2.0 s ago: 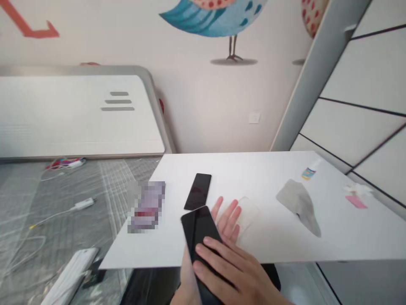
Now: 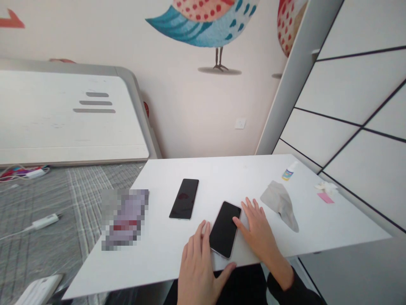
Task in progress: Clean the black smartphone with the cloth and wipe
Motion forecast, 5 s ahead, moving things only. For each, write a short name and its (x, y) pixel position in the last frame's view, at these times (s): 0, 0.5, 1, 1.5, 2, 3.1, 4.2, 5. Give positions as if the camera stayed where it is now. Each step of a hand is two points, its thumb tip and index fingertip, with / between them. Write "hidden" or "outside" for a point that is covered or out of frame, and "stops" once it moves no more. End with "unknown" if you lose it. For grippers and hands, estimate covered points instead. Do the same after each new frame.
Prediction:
black smartphone with pinkish edges: (225, 229) (225, 239) (225, 224) (212, 208) (201, 204) stops
clear phone case: (225, 230) (226, 238) (223, 224) (212, 208) (201, 205) stops
black smartphone with white back: (184, 198) (184, 198) (184, 198) (181, 204) (193, 217) (235, 224) (233, 231) (235, 225)
gray cleaning cloth: (280, 202) (280, 202) (280, 202) (280, 202) (280, 202) (283, 199) (232, 221) (229, 224)
left hand: (224, 255)/(211, 225) (227, 274)/(212, 225) (211, 245)/(208, 218) (183, 216)/(168, 193) (196, 231)/(189, 203) (229, 240)/(222, 208) (230, 243)/(213, 204) (227, 243)/(218, 206)
right hand: (235, 218)/(238, 204) (239, 235)/(238, 204) (231, 243)/(226, 219) (220, 216)/(219, 199) (220, 205)/(217, 195) (290, 199)/(260, 194) (224, 216)/(224, 197) (221, 225)/(221, 202)

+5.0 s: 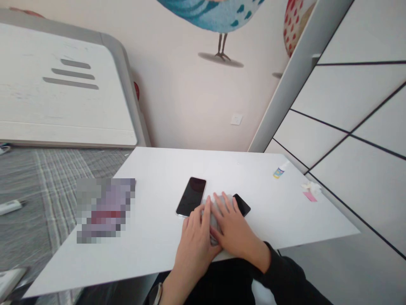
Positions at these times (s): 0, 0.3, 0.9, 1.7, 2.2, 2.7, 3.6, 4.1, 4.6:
black smartphone with white back: (226, 219) (228, 218) (229, 222) (227, 221) (233, 220) (231, 219) (234, 219) stops
gray cleaning cloth: (219, 218) (217, 219) (220, 217) (231, 213) (217, 223) (216, 219) (219, 224) (219, 217) (239, 205)
left hand: (216, 235)/(211, 199) (218, 237)/(211, 199) (219, 245)/(211, 199) (219, 245)/(212, 199) (211, 241)/(212, 201) (207, 239)/(211, 201) (216, 241)/(216, 202) (212, 240)/(215, 202) (218, 238)/(213, 200)
right hand: (212, 218)/(213, 195) (210, 223)/(209, 198) (210, 221)/(214, 194) (230, 216)/(227, 197) (211, 231)/(206, 207) (208, 230)/(202, 206) (217, 230)/(211, 207) (206, 225)/(204, 201) (238, 214)/(236, 195)

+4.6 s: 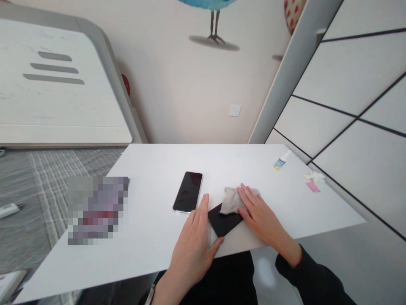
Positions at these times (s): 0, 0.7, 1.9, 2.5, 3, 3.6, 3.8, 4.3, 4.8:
black smartphone with white back: (232, 214) (233, 210) (238, 214) (235, 218) (235, 218) (232, 230) (235, 230) (229, 223) (229, 223)
gray cleaning cloth: (238, 201) (223, 223) (226, 210) (227, 228) (232, 220) (205, 234) (218, 230) (213, 224) (215, 227)
left hand: (216, 235)/(208, 197) (215, 241)/(221, 211) (237, 222)/(237, 200) (237, 243)/(243, 220) (242, 234)/(248, 211) (202, 257)/(226, 232) (225, 239)/(234, 225) (214, 229)/(221, 228) (218, 226)/(223, 225)
right hand: (236, 209)/(235, 190) (245, 210)/(236, 189) (240, 219)/(235, 187) (242, 224)/(235, 189) (242, 221)/(239, 186) (242, 250)/(234, 213) (245, 244)/(237, 219) (242, 224)/(240, 220) (242, 220)/(242, 215)

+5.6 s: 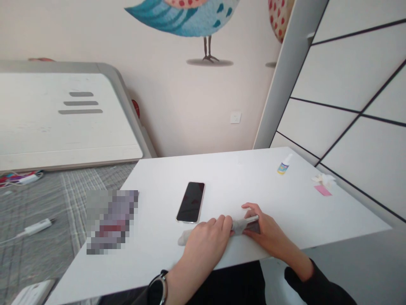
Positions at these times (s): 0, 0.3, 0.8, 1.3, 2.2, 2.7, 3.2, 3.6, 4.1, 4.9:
gray cleaning cloth: (216, 230) (223, 230) (227, 229) (225, 230) (219, 228) (222, 224) (235, 227) (216, 225) (233, 227) (235, 230)
left hand: (227, 232)/(224, 231) (238, 229)/(236, 225) (243, 230)/(237, 222) (242, 230)/(237, 224) (236, 233)/(229, 227) (235, 232)/(227, 225) (251, 231)/(244, 221) (231, 232)/(224, 227) (248, 229)/(246, 222) (254, 233)/(247, 228)
right hand: (246, 229)/(242, 209) (248, 230)/(242, 213) (247, 230)/(238, 216) (248, 230)/(236, 211) (247, 230)/(236, 210) (244, 229)/(237, 212) (248, 231)/(239, 210) (242, 232)/(236, 217) (246, 231)/(235, 218) (245, 232)/(247, 234)

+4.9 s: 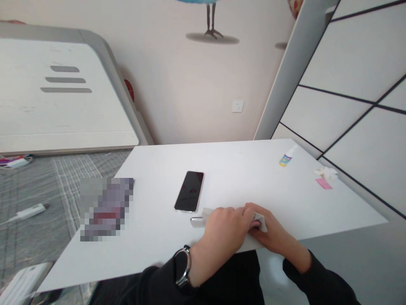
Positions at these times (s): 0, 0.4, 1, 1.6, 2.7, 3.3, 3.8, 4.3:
gray cleaning cloth: (234, 220) (211, 218) (218, 219) (229, 218) (210, 220) (223, 219) (209, 225) (201, 213)
left hand: (254, 224)/(247, 218) (227, 227)/(223, 221) (236, 225)/(230, 221) (250, 224)/(240, 217) (228, 224)/(221, 223) (243, 227)/(233, 220) (220, 228)/(214, 230) (202, 210)/(204, 208)
right hand: (244, 223)/(246, 224) (239, 223)/(233, 213) (242, 224)/(238, 223) (242, 223)/(241, 224) (238, 228)/(234, 217) (243, 225)/(239, 223) (244, 229)/(236, 225) (244, 228)/(233, 227)

